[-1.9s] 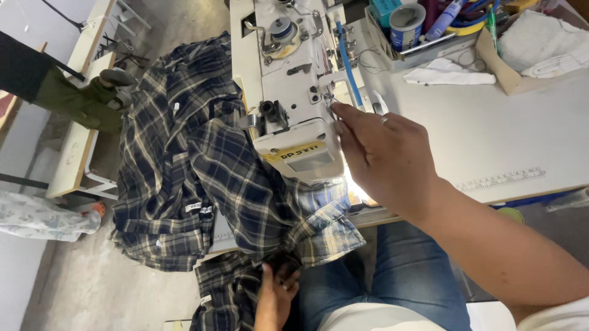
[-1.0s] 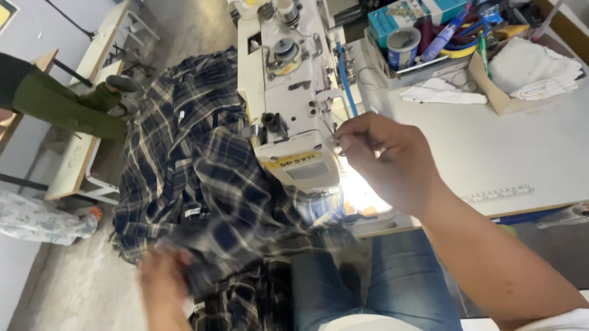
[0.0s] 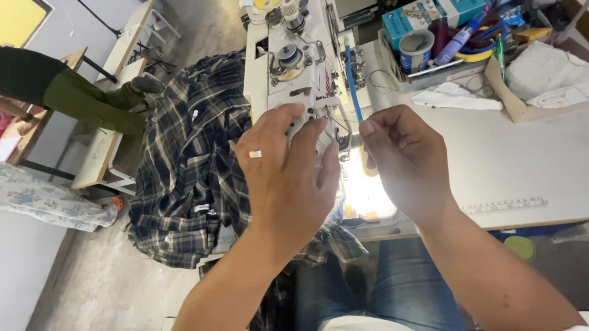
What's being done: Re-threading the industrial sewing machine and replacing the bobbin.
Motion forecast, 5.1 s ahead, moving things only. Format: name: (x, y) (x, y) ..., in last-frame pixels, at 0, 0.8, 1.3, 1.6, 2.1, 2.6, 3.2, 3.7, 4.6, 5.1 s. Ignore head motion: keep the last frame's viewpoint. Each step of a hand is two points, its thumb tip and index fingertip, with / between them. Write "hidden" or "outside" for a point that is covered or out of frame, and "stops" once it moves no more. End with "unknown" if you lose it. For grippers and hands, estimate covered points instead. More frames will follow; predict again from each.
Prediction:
red and black thread snips: hidden hidden hidden hidden hidden hidden (412, 135) (351, 135) (413, 135) (402, 144)
thin dark sewing thread: (345, 121) (338, 133) (351, 130) (351, 130) (338, 156) (333, 145) (335, 122) (347, 134) (346, 216) (354, 232)
left hand: (333, 143)/(324, 130) (320, 145)/(320, 143) (329, 119)/(331, 118) (329, 117)/(335, 125) (316, 180)/(325, 183) (313, 165)/(315, 137) (324, 129)/(328, 104) (334, 155)/(342, 123) (346, 260)/(348, 232) (367, 261)/(371, 255)
right hand: (367, 130)/(366, 145) (357, 151)/(358, 159) (377, 145)/(374, 154) (374, 146)/(374, 154) (357, 176)/(355, 145) (414, 141)/(402, 136) (422, 143)/(414, 150) (350, 152)/(354, 127) (406, 144)/(410, 133) (371, 226)/(354, 194)

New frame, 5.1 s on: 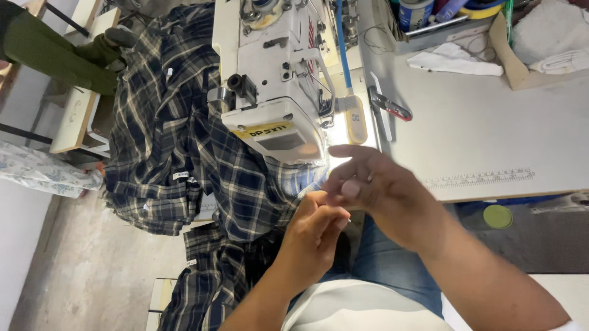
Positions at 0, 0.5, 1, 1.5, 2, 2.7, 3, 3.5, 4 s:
thin dark sewing thread: (331, 198) (336, 132) (340, 135) (336, 161) (333, 189) (334, 186) (336, 182) (344, 179) (343, 157)
left hand: (343, 227)/(347, 221) (266, 259)/(265, 267) (332, 203)/(325, 188) (321, 201)/(322, 191) (320, 220)/(343, 211) (329, 195)/(327, 197) (312, 175)/(335, 187) (339, 183)/(342, 196) (299, 190)/(300, 181)
right hand: (347, 192)/(333, 159) (359, 151)/(345, 144) (389, 165)/(358, 151) (353, 191)/(344, 175) (346, 220)/(333, 201) (344, 203)/(340, 188) (355, 189)/(351, 187) (355, 190)/(350, 182) (356, 161)/(355, 166)

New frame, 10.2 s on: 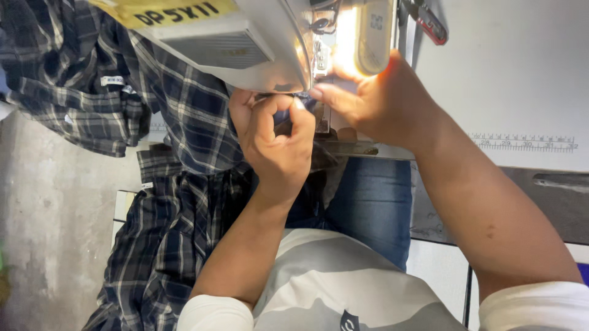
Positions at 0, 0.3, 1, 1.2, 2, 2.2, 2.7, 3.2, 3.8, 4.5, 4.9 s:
red and black thread snips: (428, 22) (428, 22) (428, 22) (428, 22) (428, 22) (428, 22) (428, 22) (428, 22) (491, 58) (382, 117) (364, 115)
thin dark sewing thread: (306, 95) (313, 174) hidden hidden (314, 78) (311, 85) (324, 173) (335, 107) (325, 105) (353, 107) (350, 108)
left hand: (285, 110)/(292, 114) (292, 198)/(289, 207) (282, 192)/(288, 176) (326, 156)/(338, 157) (301, 184)/(312, 180) (299, 184)/(311, 177) (315, 198)/(322, 191) (346, 132)/(349, 137) (337, 117)/(336, 129) (355, 127)/(345, 131) (354, 125)/(343, 134)
right hand: (319, 97)/(328, 98) (348, 190)/(339, 177) (330, 219)/(324, 222) (365, 222)/(358, 222) (310, 90)/(323, 99) (317, 91)/(316, 101) (322, 221)/(315, 186) (470, 80)/(469, 78) (487, 62)/(480, 55) (389, 125)/(389, 119) (386, 124)/(377, 126)

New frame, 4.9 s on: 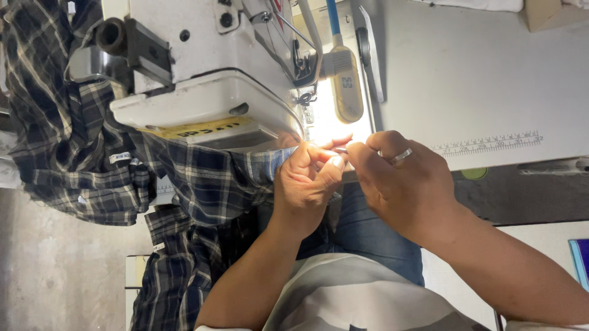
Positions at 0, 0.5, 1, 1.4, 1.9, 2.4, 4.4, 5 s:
red and black thread snips: (350, 152) (410, 31) hidden hidden hidden hidden hidden hidden
long metal tweezers: (373, 55) (373, 55) (391, 72) (484, 125) (453, 110) (445, 104) (347, 182) (342, 180)
thin dark sewing thread: (337, 152) (333, 147) (330, 142) (327, 139) (326, 138) (331, 136) hidden hidden
left hand: (343, 165)/(335, 174) (331, 234)/(336, 239) (354, 224)/(364, 226) (342, 153)/(354, 153) (341, 146)/(356, 136) (341, 146)/(362, 137) (98, 151)/(90, 192) (167, 130)/(154, 163)
right hand: (371, 158)/(363, 162) (402, 35)/(397, 30) (404, 103)/(404, 86) (477, 132)/(472, 118) (441, 121)/(436, 120) (386, 134)/(391, 117) (325, 149)/(322, 151) (323, 153)/(320, 153)

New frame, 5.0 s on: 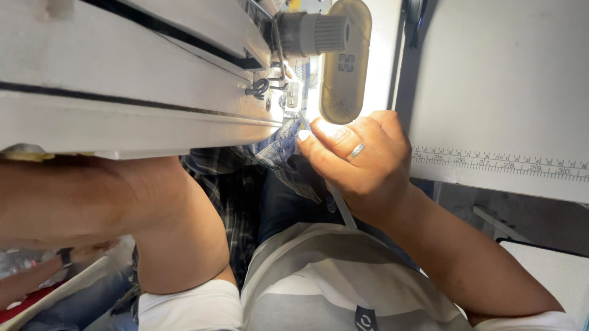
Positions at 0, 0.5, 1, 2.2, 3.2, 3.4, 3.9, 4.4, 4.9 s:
long metal tweezers: (329, 179) (329, 180) (328, 176) (332, 179) (338, 190) (297, 192) (274, 243) (273, 249) (359, 163)
left hand: (57, 105)/(52, 143) (39, 127)/(74, 174) (39, 94)/(41, 133) (72, 113)/(37, 124) unknown
right hand: (308, 145)/(306, 144) (312, 143)/(306, 146) (312, 144)/(305, 145) (316, 142)/(305, 142) (305, 148)/(306, 153) (285, 203)/(284, 202) (262, 248)/(260, 246) (269, 259)/(257, 252) (320, 149)/(326, 140)

